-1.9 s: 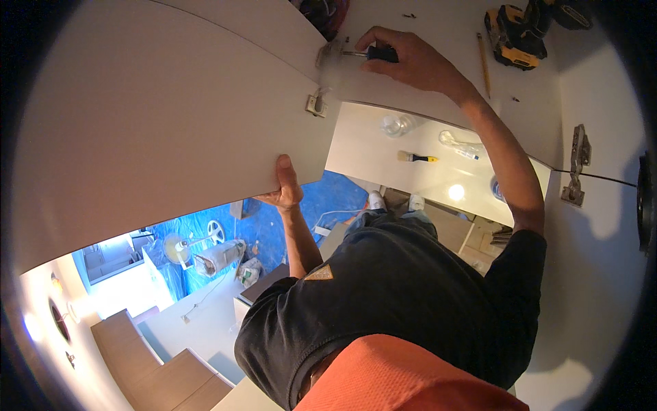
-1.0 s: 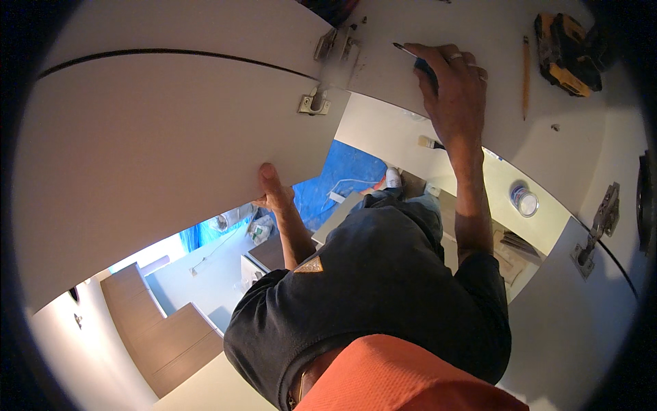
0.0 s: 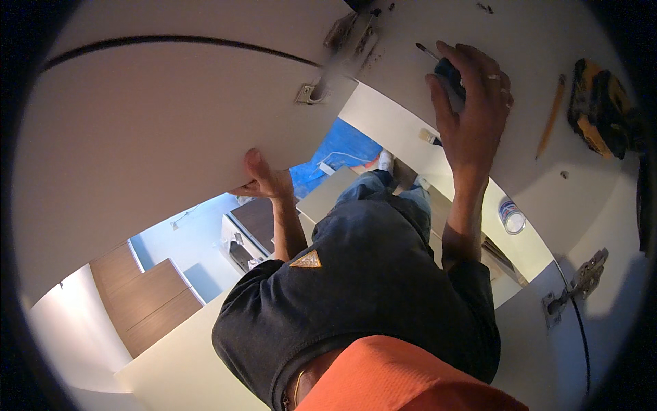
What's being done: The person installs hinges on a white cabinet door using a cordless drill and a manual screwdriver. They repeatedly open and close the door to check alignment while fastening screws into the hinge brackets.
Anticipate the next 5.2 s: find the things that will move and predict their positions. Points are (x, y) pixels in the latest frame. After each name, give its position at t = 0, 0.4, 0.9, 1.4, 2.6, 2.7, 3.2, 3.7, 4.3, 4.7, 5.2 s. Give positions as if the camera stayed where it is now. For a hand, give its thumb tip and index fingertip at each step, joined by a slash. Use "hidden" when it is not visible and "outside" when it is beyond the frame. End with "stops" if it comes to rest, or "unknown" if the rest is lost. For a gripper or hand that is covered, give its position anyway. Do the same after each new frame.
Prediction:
white cabinet door with wood-grain front: (164, 134) (159, 102) (146, 80) (149, 77) (150, 167) (157, 165) (86, 116) (88, 79) (151, 109) (165, 115) (166, 79)
blue and black screwdriver: (446, 70) (451, 76) (459, 86) (458, 80) (438, 59) (436, 59) (436, 72) (437, 72) (433, 58) stops
left hand: (252, 150)/(216, 158) (253, 139)/(214, 145) (260, 127)/(212, 129) (258, 128)/(218, 127) (255, 160)/(218, 162) (261, 165)/(224, 164) (264, 132)/(237, 126) (269, 123)/(242, 117) (256, 126)/(220, 126) (253, 132)/(213, 131) (254, 118)/(226, 115)
right hand: (434, 78)/(443, 50) (438, 76)/(453, 51) (444, 76)/(460, 56) (448, 75)/(463, 57) (427, 88)/(434, 65) (425, 90)/(431, 67) (421, 85)/(433, 65) (423, 79)/(433, 58) (421, 70)/(428, 48) (415, 68)/(425, 45) (420, 63)/(432, 36)

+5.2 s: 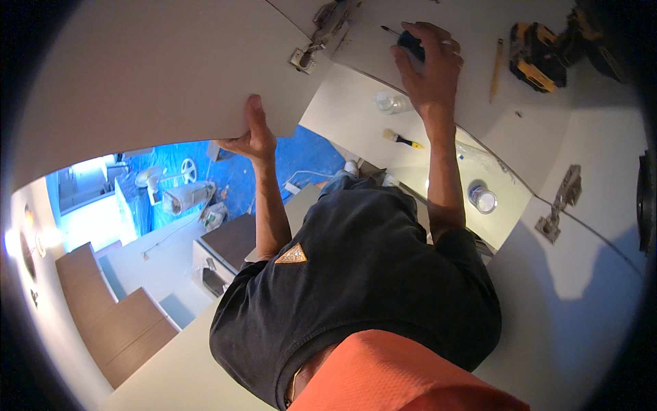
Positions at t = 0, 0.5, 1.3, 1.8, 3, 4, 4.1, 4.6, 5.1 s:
white cabinet door with wood-grain front: (159, 70) (192, 36) (223, 16) (193, 41) (194, 48) stops
blue and black screwdriver: (409, 42) (428, 36) (493, 30) stops
yellow and black DeWalt cordless drill: (563, 49) (563, 49) (559, 46) (589, 77) (503, 162) (447, 110) (444, 108) (434, 112) (437, 113)
left hand: (253, 97)/(225, 95) (267, 85)/(243, 79) (277, 80)/(249, 70) (263, 81)/(239, 80) (465, 29)/(475, 6) (386, 54)/(405, 40) (384, 52)/(405, 39) (378, 51)/(402, 43) (363, 46)/(394, 30)
right hand: (395, 52)/(405, 29) (411, 42)/(429, 17) (573, 9)/(576, 29) unknown

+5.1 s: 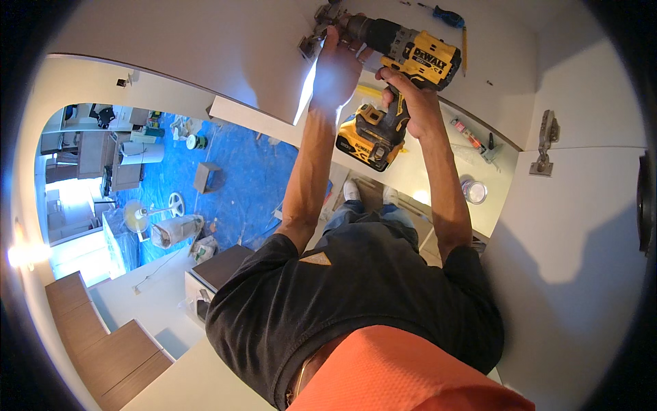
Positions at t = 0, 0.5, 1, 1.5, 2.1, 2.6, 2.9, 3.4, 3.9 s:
yellow and black DeWalt cordless drill: (401, 84) (409, 80) (439, 95) (438, 96) (404, 73) (396, 68) stops
left hand: (326, 29)/(352, 17) (321, 21)/(343, 13) (376, 15)/(383, 10) (373, 61)/(361, 42) (331, 24)/(348, 17) (323, 21)/(342, 12) (322, 22)/(338, 12) (328, 22)/(342, 13) (317, 20)/(344, 12)
right hand: (386, 75)/(385, 70) (390, 76)/(392, 72) (423, 82)/(428, 79) (421, 81)/(422, 73) (392, 66)/(389, 58) (380, 59)/(378, 52) (377, 61)/(374, 55) stops

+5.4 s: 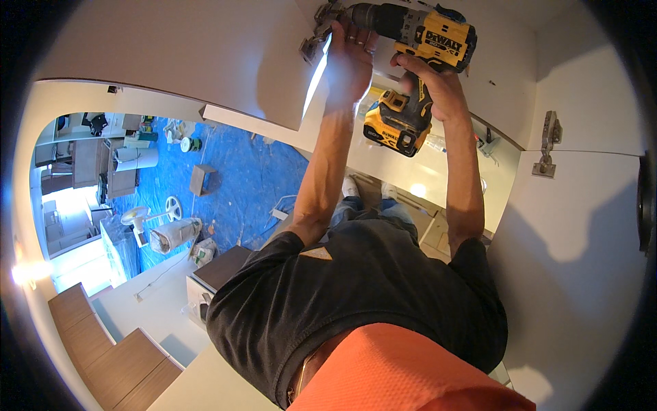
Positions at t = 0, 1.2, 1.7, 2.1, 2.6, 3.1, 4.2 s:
yellow and black DeWalt cordless drill: (422, 68) (454, 116) (409, 111) (410, 112) (402, 111) (401, 107) (399, 106)
left hand: (332, 28)/(349, 13) (393, 32)/(396, 25) (345, 42)/(359, 33) (333, 33)/(354, 32) (338, 35)/(350, 32) (326, 37)/(341, 34) (320, 31)/(339, 24)
right hand: (403, 63)/(400, 56) (446, 102)/(442, 90) (399, 92)/(387, 87) (412, 73)/(393, 71) (397, 69)/(382, 70) (398, 72)/(385, 70) (393, 74)/(379, 74)

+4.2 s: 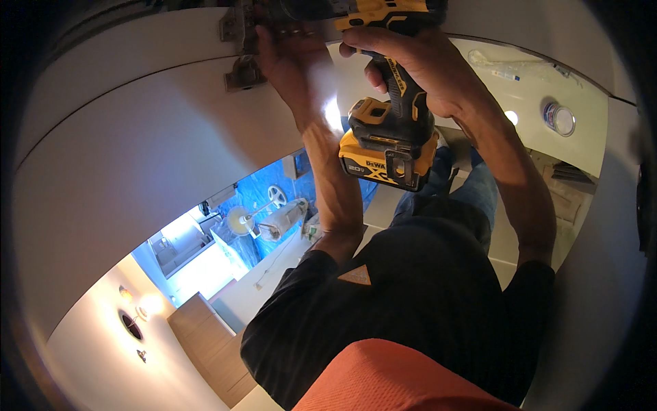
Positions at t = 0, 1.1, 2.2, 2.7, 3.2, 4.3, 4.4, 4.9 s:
yellow and black DeWalt cordless drill: (393, 74) (505, 60) hidden hidden hidden hidden hidden outside
left hand: (255, 31)/(269, 9) outside outside outside unknown
right hand: (350, 38)/(345, 41) (470, 51)/(457, 21) unknown

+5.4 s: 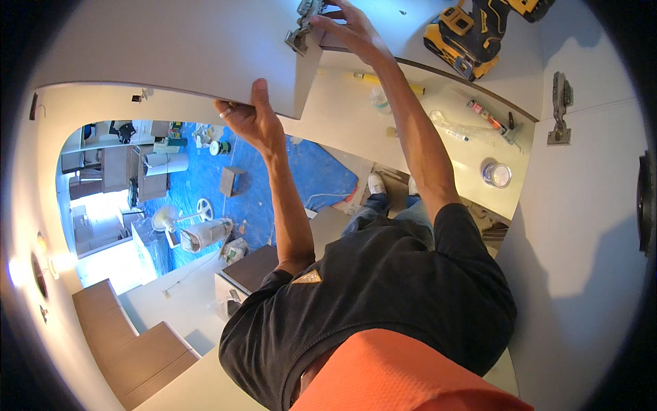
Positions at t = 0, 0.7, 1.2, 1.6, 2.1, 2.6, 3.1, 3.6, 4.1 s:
white cabinet door with wood-grain front: (180, 49) (175, 47) (184, 49) (181, 55) (171, 55) (165, 48) (164, 55) (248, 53) outside
left hand: (260, 81)/(228, 80) (256, 75)/(213, 83) (256, 77)/(209, 85) (255, 79)/(210, 87) (258, 81)/(211, 89) (258, 78)/(219, 86) (259, 77)/(221, 88) (274, 70)/(245, 80) (286, 71)/(244, 61)
right hand: (313, 18)/outside (315, 20)/outside (310, 23)/outside (308, 23)/outside (317, 16)/outside (313, 22)/outside (315, 38)/outside (317, 42)/outside (347, 26)/outside

